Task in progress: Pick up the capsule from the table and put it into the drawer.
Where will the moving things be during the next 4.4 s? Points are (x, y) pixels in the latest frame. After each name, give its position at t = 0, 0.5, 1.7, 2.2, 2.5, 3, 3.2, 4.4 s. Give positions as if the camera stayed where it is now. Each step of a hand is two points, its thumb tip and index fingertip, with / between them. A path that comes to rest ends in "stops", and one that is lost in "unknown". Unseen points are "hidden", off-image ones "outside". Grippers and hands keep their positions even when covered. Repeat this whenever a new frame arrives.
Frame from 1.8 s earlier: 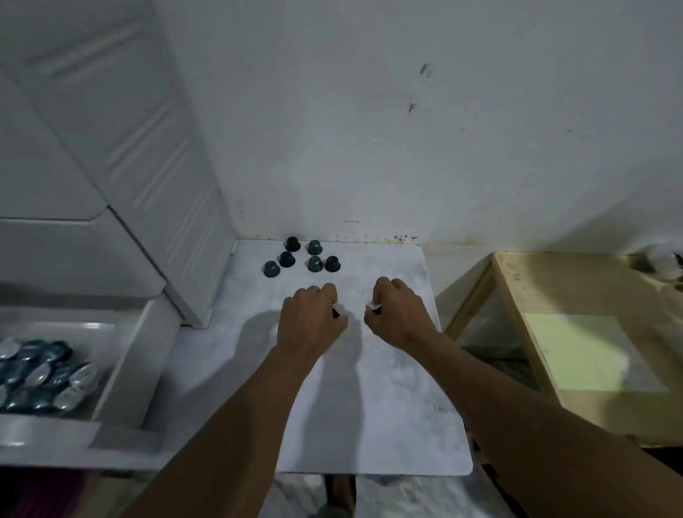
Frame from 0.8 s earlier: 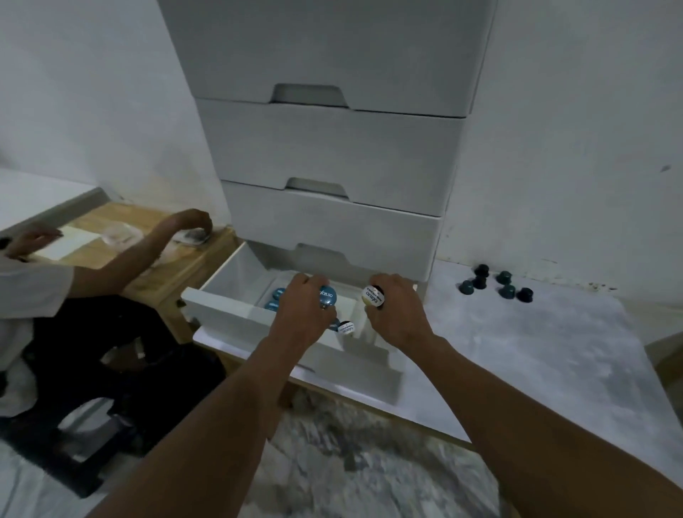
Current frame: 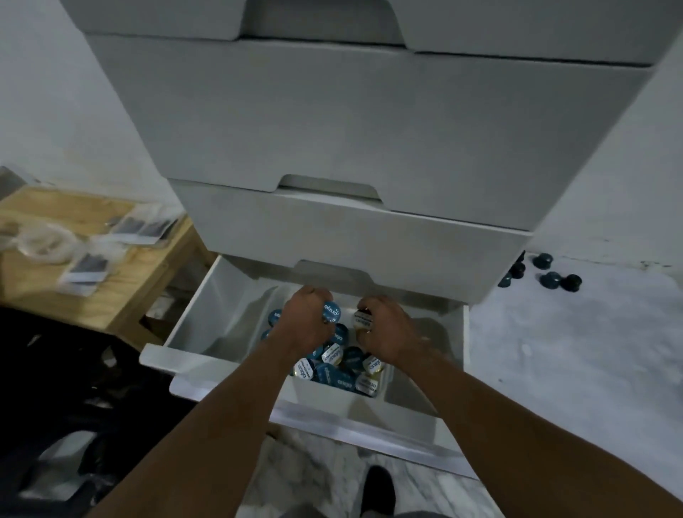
teal-lidded coffee capsule: (331, 312) (348, 312) (356, 331) (358, 336) stops
white-lidded coffee capsule: (363, 319) (379, 326) (377, 333) (376, 340) stops
left hand: (332, 326)/(330, 296) (346, 324)/(354, 302) (353, 326)/(361, 315) (353, 328)/(361, 312) (345, 325)/(343, 307) (407, 354)/(405, 331) (477, 375)/(471, 354) (592, 290)/(586, 286)
right hand: (357, 336)/(358, 306) (370, 337)/(374, 323) (375, 337)/(374, 326) (377, 336)/(377, 334) (387, 327)/(382, 316) (481, 364)/(472, 359) (552, 391)/(541, 380) (652, 314)/(639, 308)

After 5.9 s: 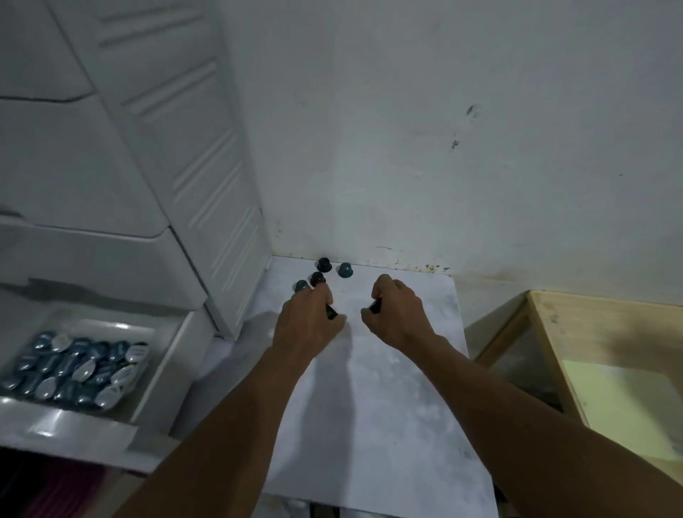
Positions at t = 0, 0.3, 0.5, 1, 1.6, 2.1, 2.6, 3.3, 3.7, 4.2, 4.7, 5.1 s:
white-lidded coffee capsule: (331, 312) (259, 339) (181, 361) outside outside (46, 320) (59, 321) (65, 326) (63, 325) (60, 322) stops
teal-lidded coffee capsule: (375, 307) (312, 327) (236, 342) (52, 372) (56, 334) (74, 323) stops
left hand: (345, 312)/(329, 300) (269, 350)/(256, 330) (190, 375)/(178, 351) outside outside (33, 327)/(47, 304) (41, 323)/(54, 306) (47, 322)/(60, 314) (40, 325)/(50, 321) (39, 320)/(51, 312) (20, 317)/(31, 311) (37, 346)/(51, 334)
right hand: (368, 309)/(376, 298) (303, 337)/(312, 318) (222, 359)/(231, 330) (29, 394)/(47, 362) (43, 346)/(48, 323) (61, 336)/(72, 309) (63, 332)/(76, 318) (68, 332)/(83, 318) (73, 330)/(84, 321) (75, 327)/(79, 316) (79, 329)/(99, 316) (91, 360)/(121, 344)

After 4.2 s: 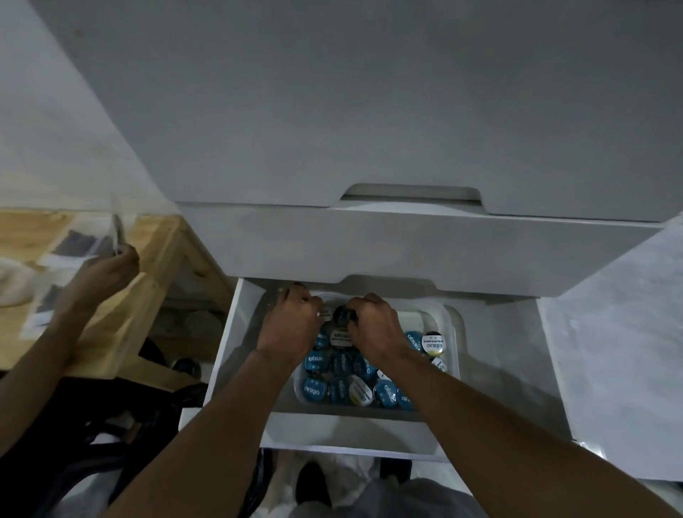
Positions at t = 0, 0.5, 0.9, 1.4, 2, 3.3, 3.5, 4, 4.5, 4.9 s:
teal-lidded coffee capsule: (538, 253) (538, 253) (538, 253) (538, 253) (538, 253) (549, 249) (578, 247) outside (646, 398) (456, 413)
teal-lidded coffee capsule: (547, 241) (547, 241) (547, 241) (547, 241) (547, 241) (565, 241) (603, 239) outside outside (530, 387)
left hand: (317, 314)/(318, 303) (341, 318)/(338, 308) (459, 360)/(445, 340) outside/(671, 356) outside/(669, 289) (556, 246)/(545, 240) (583, 245)/(579, 230) outside (672, 403)/(640, 384) (480, 427)/(448, 387)
right hand: (357, 319)/(346, 305) (391, 324)/(393, 305) (529, 370)/(527, 345) outside outside (575, 238)/(559, 230) (615, 241)/(597, 243) outside outside (518, 407)/(528, 382)

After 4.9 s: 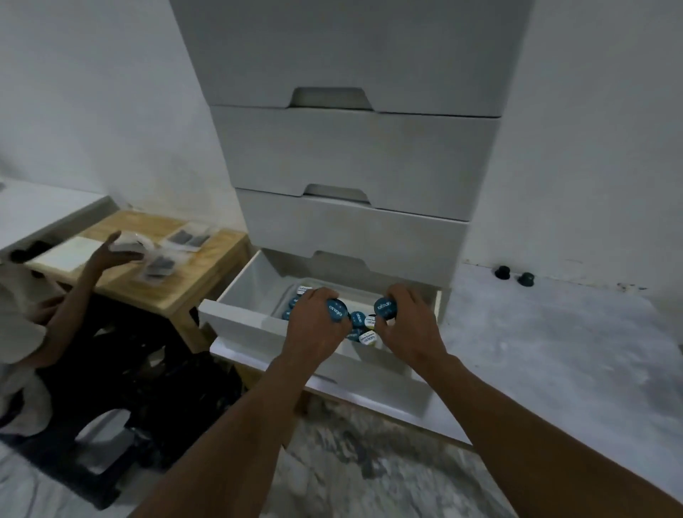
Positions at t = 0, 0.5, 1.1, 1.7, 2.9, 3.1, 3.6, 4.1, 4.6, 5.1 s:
teal-lidded coffee capsule: (336, 310) (322, 293) (330, 291) (336, 297) stops
teal-lidded coffee capsule: (384, 308) (359, 298) (350, 299) (351, 302) stops
left hand: (346, 319)/(336, 296) (324, 298)/(322, 280) (328, 294)/(334, 277) (331, 296)/(336, 286) (327, 297)/(334, 293) (324, 296)/(332, 292) (309, 297)/(316, 295) (365, 307)/(368, 300) (531, 348)/(526, 336) (589, 342)/(579, 329)
right hand: (377, 321)/(383, 303) (353, 304)/(357, 282) (347, 303)/(349, 286) (348, 302)/(352, 293) (347, 311)/(346, 306) (351, 299)/(351, 299) (362, 304)/(365, 307) (410, 335)/(416, 334) (581, 383)/(583, 387) (650, 367)/(643, 355)

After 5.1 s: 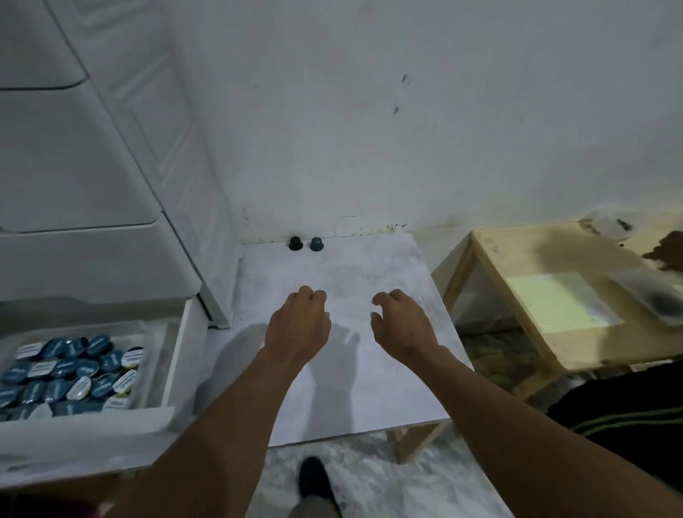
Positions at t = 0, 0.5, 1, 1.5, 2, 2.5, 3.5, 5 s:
teal-lidded coffee capsule: (296, 244) (296, 244) (299, 242) (299, 248) (308, 240) (323, 275) (14, 435) (92, 334)
white-lidded coffee capsule: (317, 245) (317, 245) (314, 245) (316, 248) (340, 239) (364, 262) (120, 376) (137, 333)
left hand: (325, 307)/(321, 295) (303, 266)/(298, 259) (297, 237)/(298, 233) (296, 246)/(298, 235) (313, 235)/(307, 232) (335, 280)/(316, 262) (23, 447)/outside (91, 342)/(99, 315)
right hand: (376, 311)/(376, 299) (342, 249)/(344, 241) (315, 235)/(311, 234) (315, 242)/(316, 240) (338, 237)/(341, 229) (365, 269)/(363, 246) (121, 394)/(103, 366) (128, 347)/(133, 322)

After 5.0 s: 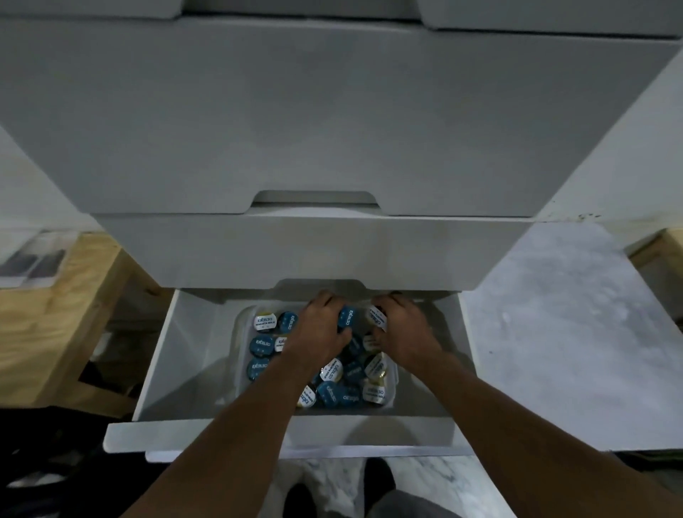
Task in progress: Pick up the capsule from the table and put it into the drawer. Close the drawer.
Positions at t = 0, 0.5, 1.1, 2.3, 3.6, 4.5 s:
teal-lidded coffee capsule: (346, 316) (353, 322) (356, 323) (351, 330) (351, 330) hidden
white plastic drawer: (309, 372) (309, 372) (309, 372) (309, 372) (326, 356) (328, 304)
left hand: (350, 326)/(347, 296) (352, 330)/(350, 306) (347, 329)/(354, 317) (310, 336)/(307, 325) (238, 434)/(236, 415) (255, 305)/(256, 295)
right hand: (377, 333)/(374, 306) (376, 330)/(374, 308) (378, 326)/(370, 312) (372, 331)/(374, 326) (369, 428)/(372, 418) (373, 299)/(371, 294)

